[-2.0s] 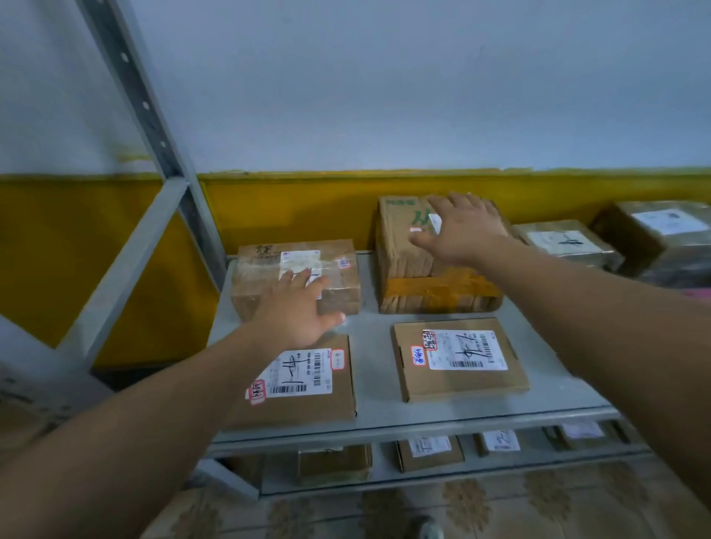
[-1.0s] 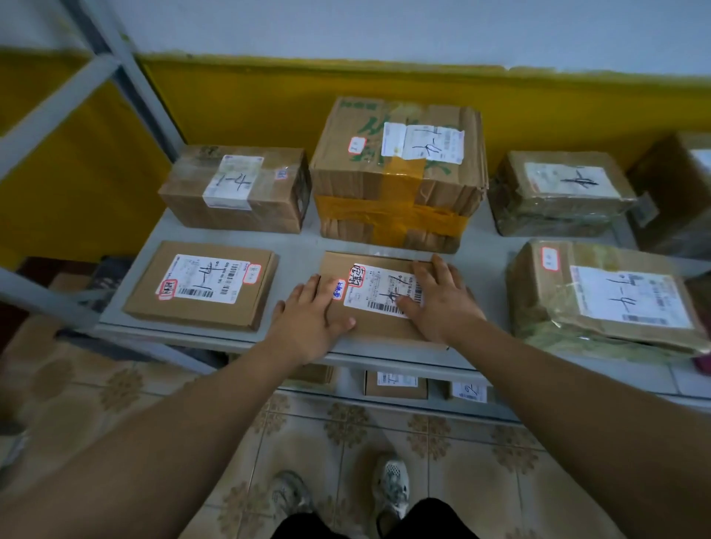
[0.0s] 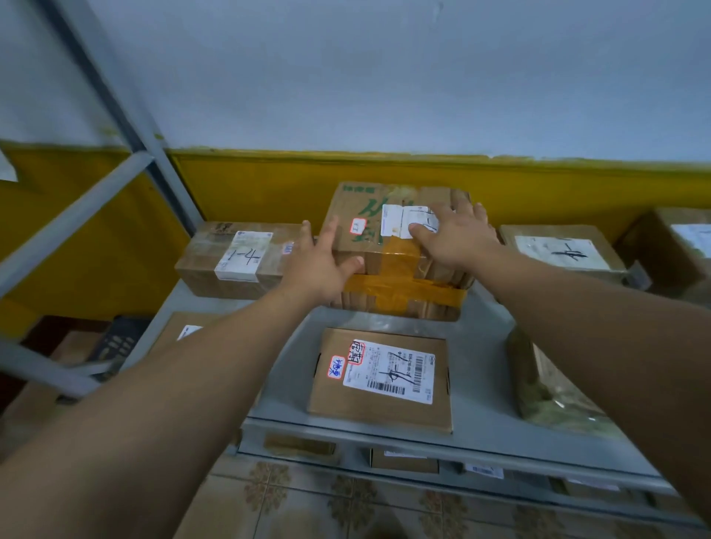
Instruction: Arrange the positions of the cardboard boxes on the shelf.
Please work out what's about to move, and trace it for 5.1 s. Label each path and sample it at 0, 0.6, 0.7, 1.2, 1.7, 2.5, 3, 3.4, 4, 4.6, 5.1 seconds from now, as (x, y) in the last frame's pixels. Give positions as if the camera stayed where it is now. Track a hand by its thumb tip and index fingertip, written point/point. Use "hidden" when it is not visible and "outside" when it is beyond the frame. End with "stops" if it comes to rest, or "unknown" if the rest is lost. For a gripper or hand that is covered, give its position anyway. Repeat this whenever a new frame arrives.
worn cardboard box with yellowish tape: (561, 389) (561, 389) (561, 389) (561, 389) (561, 389) (603, 394) (608, 397) (601, 390) stops
small taped cardboard box marked 1-4: (561, 256) (561, 256) (561, 256) (561, 256) (561, 256) (561, 256) (561, 256) (561, 256) (553, 259) (549, 275) (548, 272)
left hand: (359, 256)/(330, 212) (358, 257)/(333, 226) (356, 256)/(333, 227) (394, 268)/(384, 222) (506, 343)/(499, 288) (575, 403)/(532, 349) (584, 395)/(533, 341) (563, 320)/(523, 276) (558, 264)/(522, 233) (537, 280)/(508, 252) (544, 280)/(510, 248)
right hand: (411, 223)/(433, 202) (421, 232)/(444, 211) (421, 229)/(444, 210) (471, 231)/(508, 214) (602, 284)/(629, 247) (610, 380)/(625, 334) (616, 361)/(625, 320) (619, 277)/(637, 250) (566, 242)/(574, 219) (564, 268)/(570, 246) (558, 262)/(567, 235)

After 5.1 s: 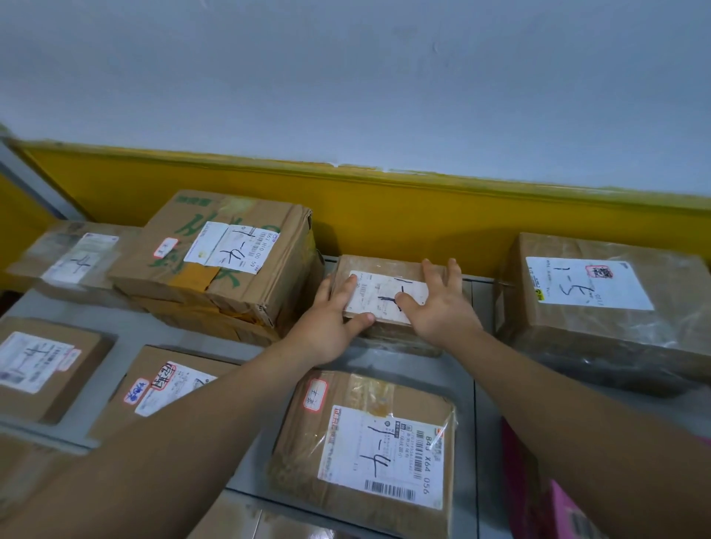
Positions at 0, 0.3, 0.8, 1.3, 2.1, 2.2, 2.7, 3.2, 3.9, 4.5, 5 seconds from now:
pink box: (544, 495) (544, 495) (544, 495) (544, 495) (636, 520) (641, 522) (640, 525) (658, 526) stops
brown box with clear tape marked 1-5: (609, 306) (609, 306) (609, 306) (609, 306) (609, 306) (609, 306) (609, 306) (609, 306) (600, 319) (599, 326) (583, 328)
left hand: (372, 312)/(352, 271) (373, 314)/(356, 273) (388, 341)/(383, 277) (499, 491)/(500, 398) outside/(565, 454) outside/(563, 454) (601, 515)/(549, 424) (581, 352)/(546, 291) (574, 320)/(527, 285) (578, 330)/(536, 289) outside
right hand: (398, 291)/(426, 258) (402, 292)/(429, 259) (443, 269)/(483, 226) (637, 434)/(696, 383) (661, 494)/(687, 431) (664, 496)/(691, 433) (656, 472)/(681, 414) (690, 335)/outside (649, 297)/(667, 263) (645, 305)/(665, 267) outside

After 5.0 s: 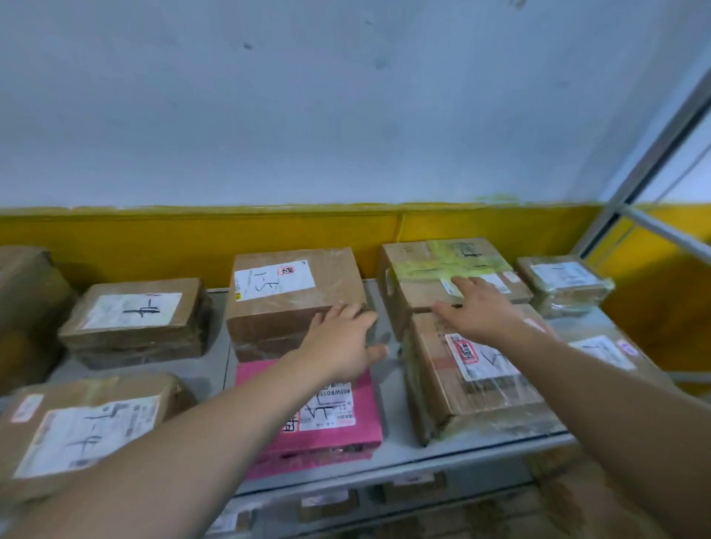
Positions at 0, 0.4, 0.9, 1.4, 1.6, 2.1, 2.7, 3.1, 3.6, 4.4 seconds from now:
large cardboard box with red stickers: (483, 372) (483, 372) (509, 374) (505, 379) (503, 379) (493, 371) stops
flat cardboard mailer box marked 1-5: (605, 353) (605, 353) (605, 353) (605, 353) (605, 353) (605, 353) (605, 353) (605, 353) (605, 353) (598, 367)
left hand: (389, 344)/(378, 308) (464, 381)/(444, 331) (475, 383)/(436, 342) (467, 385)/(433, 348) (469, 385)/(434, 348) (451, 297)/(420, 275) (425, 303)/(398, 274) (468, 294)/(439, 268) (595, 341)/(568, 305) (611, 395)/(563, 358)
right hand: (433, 300)/(455, 276) (512, 339)/(531, 316) (512, 342)/(518, 306) (507, 343)/(512, 306) (506, 344)/(510, 308) (502, 279)/(513, 256) (467, 281)/(474, 258) (490, 274)/(492, 253) (601, 323)/(603, 299) (610, 352)/(605, 326)

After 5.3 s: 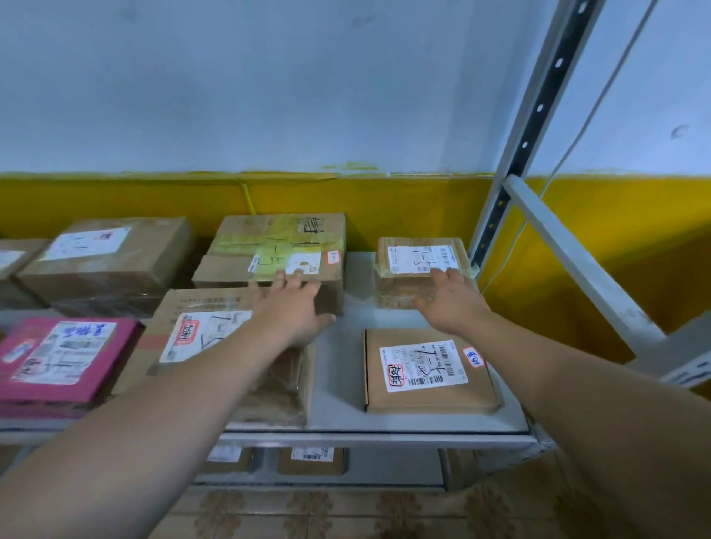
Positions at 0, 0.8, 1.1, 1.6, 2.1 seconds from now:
left hand: (337, 310)/(318, 273) (325, 301)/(315, 276) stops
right hand: (413, 295)/(434, 267) (386, 287)/(404, 245) (386, 285)/(403, 244) (377, 286)/(392, 245) (383, 289)/(396, 249)

